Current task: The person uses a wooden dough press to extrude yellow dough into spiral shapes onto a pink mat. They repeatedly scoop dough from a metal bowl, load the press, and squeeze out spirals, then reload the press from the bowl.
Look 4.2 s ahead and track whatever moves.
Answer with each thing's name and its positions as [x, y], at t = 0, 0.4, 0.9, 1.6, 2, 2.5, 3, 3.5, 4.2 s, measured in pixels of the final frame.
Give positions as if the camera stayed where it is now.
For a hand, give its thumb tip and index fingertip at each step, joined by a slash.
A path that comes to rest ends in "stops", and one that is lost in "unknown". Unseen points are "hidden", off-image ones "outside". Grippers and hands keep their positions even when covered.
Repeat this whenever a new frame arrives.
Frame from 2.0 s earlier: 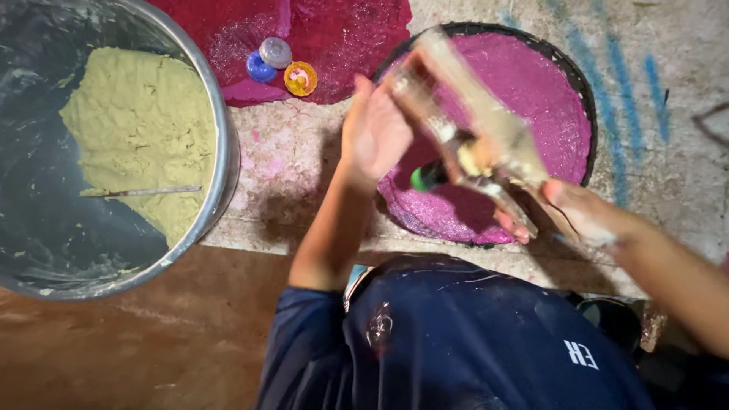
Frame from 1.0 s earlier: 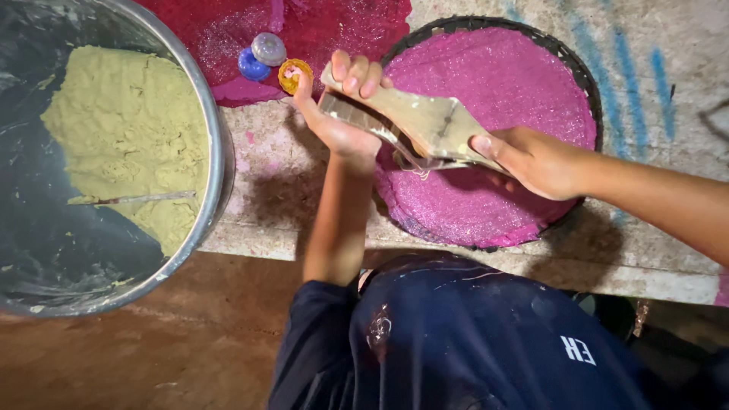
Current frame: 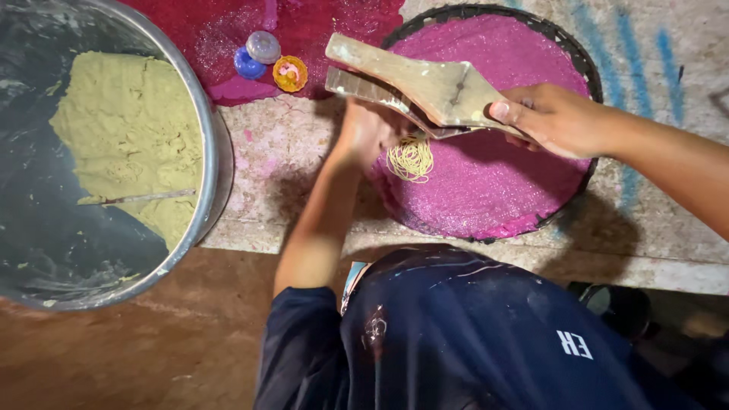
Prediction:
wooden dough press: [439, 97] [464, 73] [528, 69] [582, 86] [534, 92] [479, 127] [497, 116] [419, 127] [421, 128]
large metal bowl of dough: [82, 148] [82, 148] [82, 148] [60, 162] [154, 165] [163, 154] [102, 156] stops
left hand: [349, 66]/[395, 73] [372, 161]/[383, 132] [407, 172]/[418, 151] [220, 146]/[183, 108] [319, 201]/[299, 155] [332, 73]/[382, 40] [277, 102]/[297, 78] [292, 81]/[325, 91] [285, 81]/[321, 94]
right hand: [495, 108]/[498, 132] [518, 90]/[517, 124] [567, 93]/[543, 134] [649, 125]/[559, 149] [598, 125]/[529, 153] [523, 132]/[537, 181] [559, 137]/[544, 181] [464, 132]/[479, 159] [463, 126]/[486, 160]

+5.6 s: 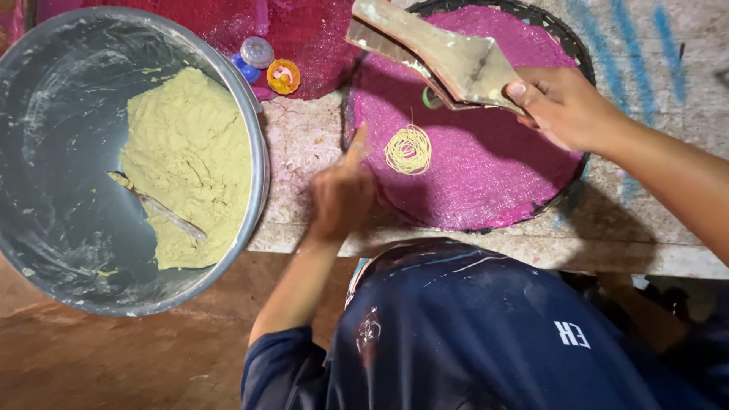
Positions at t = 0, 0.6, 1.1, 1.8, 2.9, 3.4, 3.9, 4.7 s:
wooden dough press: [461, 71] [482, 302] [485, 223] [366, 112] [388, 113] [417, 119] [495, 137] [380, 144]
yellow dough spiral: [408, 149] [408, 149] [408, 149] [408, 149] [441, 118] hidden hidden hidden
small yellow dough lump: hidden hidden [485, 127] [465, 140] hidden [526, 132] [516, 187] [354, 184]
left hand: [362, 164]/[366, 121] [380, 200]/[387, 165] [418, 260]/[441, 244] [398, 140]/[376, 118] [413, 126]/[376, 84] [437, 134]/[398, 99] [500, 165]/[485, 122] [397, 212]/[397, 195]
right hand: [502, 86]/[496, 94] [580, 318]/[543, 259] [619, 160]/[618, 154] [471, 148]/[470, 135] [451, 137]/[444, 117] [552, 142]/[539, 114] [536, 212]/[519, 196] [412, 178]/[417, 117]

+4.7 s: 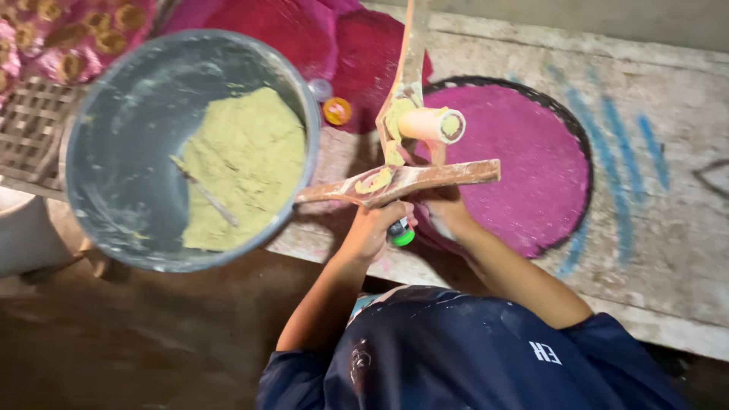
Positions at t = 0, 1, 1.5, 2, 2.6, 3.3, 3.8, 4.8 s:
wooden dough press: [399, 154] [235, 162] [221, 161] [211, 156] [111, 174] [88, 177] [93, 175] [187, 183]
wooden scooping stick: [205, 191] [205, 191] [205, 191] [205, 191] [205, 191] [201, 167] [221, 168] [277, 171]
small yellow dough lump: [374, 181] [242, 187] [221, 182] [213, 166] [123, 191] [103, 186] [105, 181] hidden
left hand: [402, 209]/[405, 199] [267, 198]/[212, 137] [242, 190]/[223, 158] [230, 182]/[215, 154] [150, 182]/[113, 164] [130, 184]/[92, 171] [129, 179]/[96, 169] [216, 207]/[188, 167]
right hand: [417, 177]/[428, 136] [289, 163]/[248, 130] [253, 190]/[213, 175] [249, 198]/[199, 183] [216, 179]/[180, 172] [222, 179]/[225, 166] [254, 216]/[257, 216] [233, 185]/[231, 180]

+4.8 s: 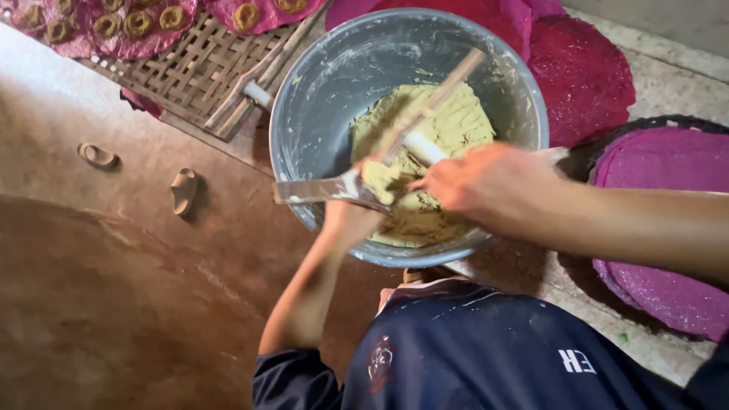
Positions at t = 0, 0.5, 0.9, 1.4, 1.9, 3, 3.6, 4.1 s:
wooden dough press: [376, 165] [360, 157] [399, 157] [340, 129] [343, 109] [608, 258] outside [649, 216]
round tray with pink mat: [678, 222] [678, 222] [678, 222] [678, 222] [678, 222] [678, 222] [632, 197] [653, 188]
wooden scooping stick: [473, 173] [458, 162] [469, 169] [412, 178] [407, 160] [352, 171] stops
left hand: [397, 194]/[380, 149] [389, 187]/[379, 141] [405, 189]/[411, 157] [369, 145]/[352, 117] [359, 131]/[308, 81] [630, 305]/[635, 274] [550, 162]/[521, 128] [555, 109]/[623, 90]
right hand: [458, 186]/[454, 180] [490, 175]/[471, 161] [444, 186]/[440, 175] [426, 191]/[406, 158] [431, 185]/[413, 155] [656, 290]/[673, 247] outside/[716, 253] [714, 274]/[673, 306]

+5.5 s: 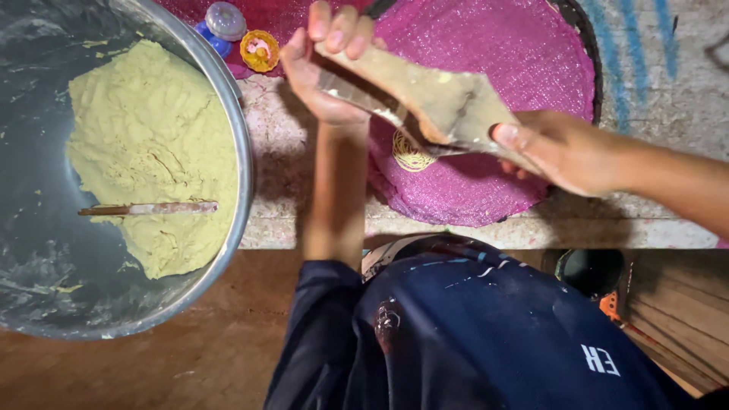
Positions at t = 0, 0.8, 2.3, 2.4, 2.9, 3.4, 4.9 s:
wooden dough press: [444, 108] [464, 99] [608, 103] [607, 101] [489, 112] [430, 108] [442, 78]
round tray with pink mat: [478, 102] [478, 102] [478, 102] [478, 97] [490, 115] stops
left hand: [299, 33]/[318, 37] [391, 95]/[420, 99] [376, 104]/[374, 66] [367, 89]/[333, 50] [355, 102]/[339, 60] [290, 42]/[325, 49] [384, 90]/[393, 65]
right hand: [504, 129]/[514, 171] [530, 123]/[521, 152] [690, 154]/[584, 140] [687, 154]/[579, 142] [558, 146]/[518, 181] [480, 119]/[492, 154] [492, 96]/[495, 119]

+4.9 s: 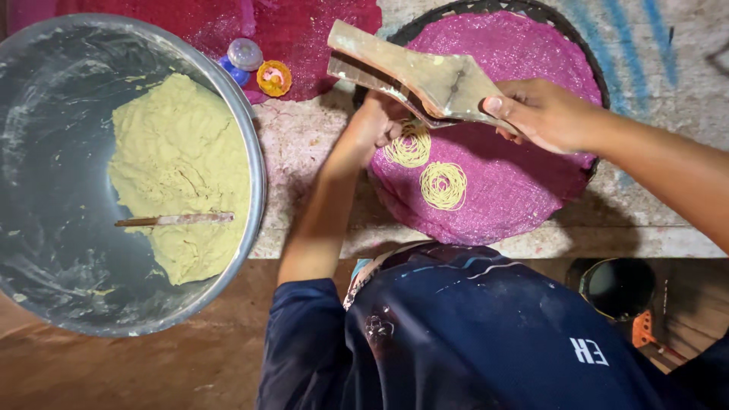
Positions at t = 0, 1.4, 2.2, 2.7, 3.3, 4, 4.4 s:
wooden dough press: [439, 89] [587, 51] [472, 97] [449, 61] [446, 37] [464, 29] outside
left hand: [387, 103]/[396, 79] [419, 111]/[416, 111] [329, 20]/[383, 11] outside/[364, 15] outside [402, 22]/[432, 26] [389, 95]/[402, 66]
right hand: [486, 104]/[492, 127] [681, 92]/[570, 120] [524, 100]/[520, 147] [495, 68]/[507, 102] [497, 47]/[499, 76] [515, 40]/[522, 70] [554, 29]/[545, 67]

